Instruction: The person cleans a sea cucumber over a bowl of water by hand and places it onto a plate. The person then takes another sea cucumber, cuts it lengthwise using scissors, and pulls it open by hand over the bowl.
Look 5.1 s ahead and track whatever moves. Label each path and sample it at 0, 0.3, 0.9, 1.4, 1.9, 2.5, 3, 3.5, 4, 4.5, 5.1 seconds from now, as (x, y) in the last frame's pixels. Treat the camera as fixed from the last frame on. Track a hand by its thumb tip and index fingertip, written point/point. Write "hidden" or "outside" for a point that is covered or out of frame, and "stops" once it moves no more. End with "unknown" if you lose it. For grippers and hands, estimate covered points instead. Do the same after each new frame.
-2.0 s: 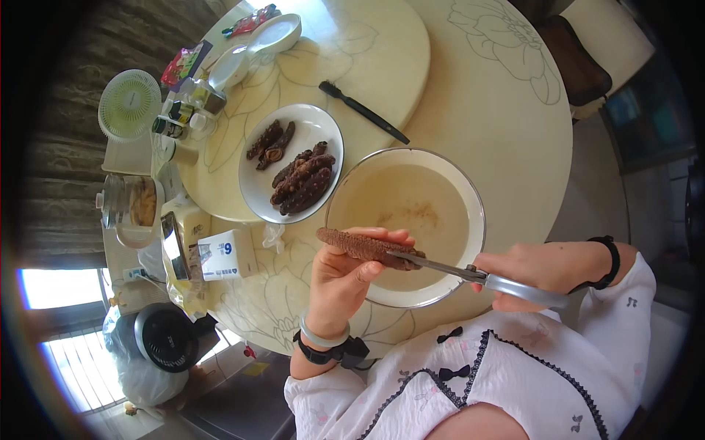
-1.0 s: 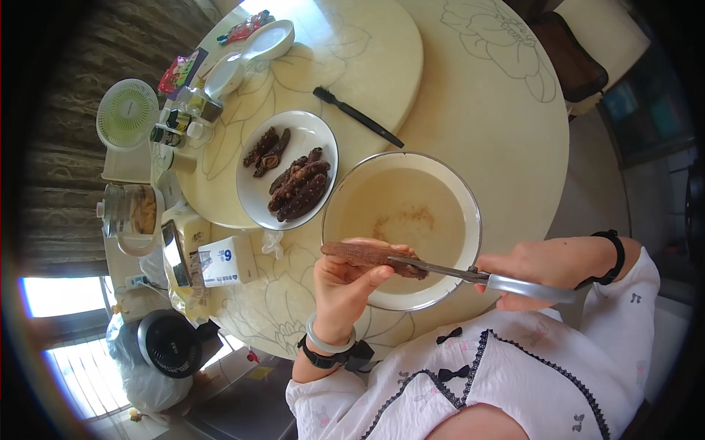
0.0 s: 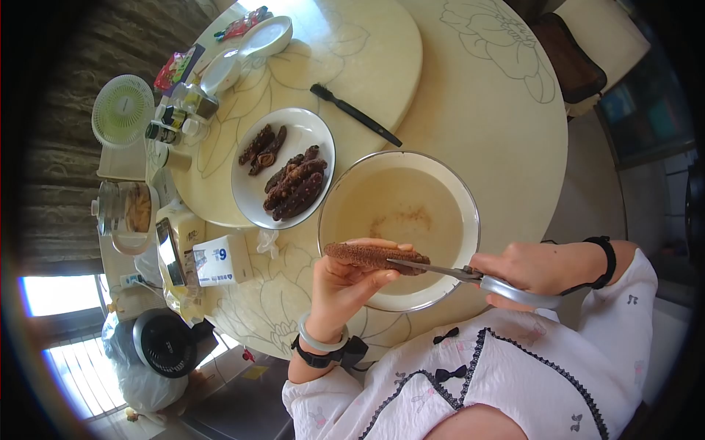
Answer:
brown sea cucumber: (377, 257) (379, 262) (378, 262) (376, 256) (377, 255) (382, 259) (382, 261) (383, 260) (384, 254) (391, 262) (390, 260)
left hand: (396, 274)/(391, 241) (391, 279)/(394, 246) (391, 279)/(394, 247) (387, 272)/(391, 239) (392, 269)/(395, 238) (396, 271)/(406, 247) (399, 275)/(408, 248) (399, 274)/(408, 247) (378, 259)/(391, 237) (392, 268)/(402, 250) (393, 270)/(403, 252)
right hand: (490, 298)/(482, 280) (492, 300)/(482, 281) (492, 300)/(479, 280) (503, 307)/(482, 284) (506, 300)/(481, 275) (498, 300)/(481, 277) (485, 303)/(471, 280) (484, 302)/(473, 285) (495, 302)/(478, 280) (486, 305)/(469, 280) (482, 301)/(471, 283)

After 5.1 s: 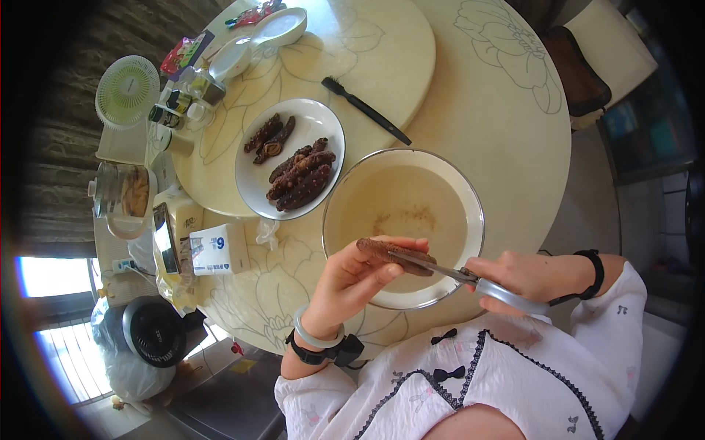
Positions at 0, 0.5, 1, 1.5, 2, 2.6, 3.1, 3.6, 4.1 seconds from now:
brown sea cucumber: (397, 256) (397, 251) (402, 258) (406, 262) (400, 254) (406, 263) (407, 260) (409, 261) (413, 268)
left hand: (399, 267)/(410, 248) (383, 249)/(406, 231) (394, 259)/(415, 240) (402, 265)/(420, 246) (388, 256)/(403, 230) (403, 262)/(417, 244) (401, 261)/(417, 243) (402, 261)/(418, 243) (409, 267)/(421, 255)

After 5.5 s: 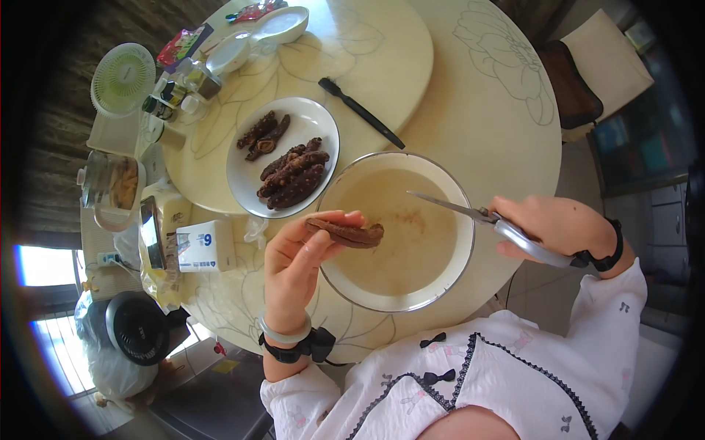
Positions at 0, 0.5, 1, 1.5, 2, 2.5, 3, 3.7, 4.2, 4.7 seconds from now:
brown sea cucumber: (347, 234) (356, 235) (375, 239) (376, 236) (383, 231) (389, 231) (391, 220) stops
silver kitchen scissors: (491, 218) (459, 201) (452, 90) (400, 88) stops
left hand: (326, 231)/(344, 211) (340, 234)/(351, 210) (340, 231)/(348, 215) (352, 234)/(354, 217) (363, 223)/(366, 211) (373, 230)/(369, 209) (370, 232)/(375, 221) (361, 230)/(366, 205) (360, 235)/(364, 211) (375, 229)/(375, 224)
right hand: (502, 247)/(494, 222) (491, 198)/(490, 185) (462, 108)/(461, 83) (413, 100)/(399, 74) (403, 241)/(402, 216) (399, 219)/(397, 211) (398, 221)/(395, 209) (397, 228)/(392, 217) (399, 224)/(397, 215) (397, 228)/(391, 216)

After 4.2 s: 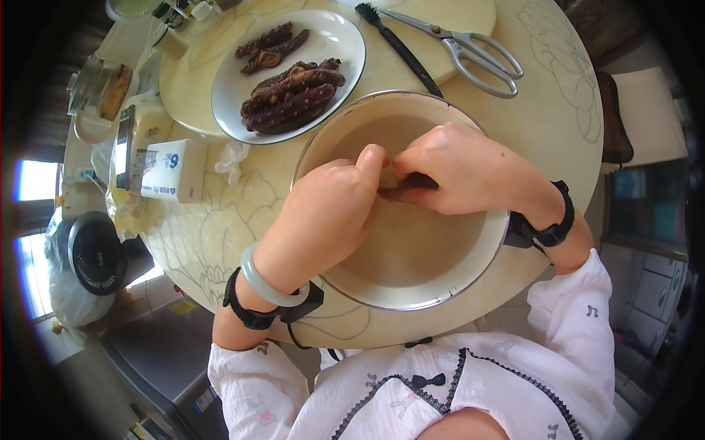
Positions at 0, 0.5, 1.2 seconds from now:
left hand: (358, 194)/(373, 164) (382, 191)/(383, 185) (362, 193)/(380, 156)

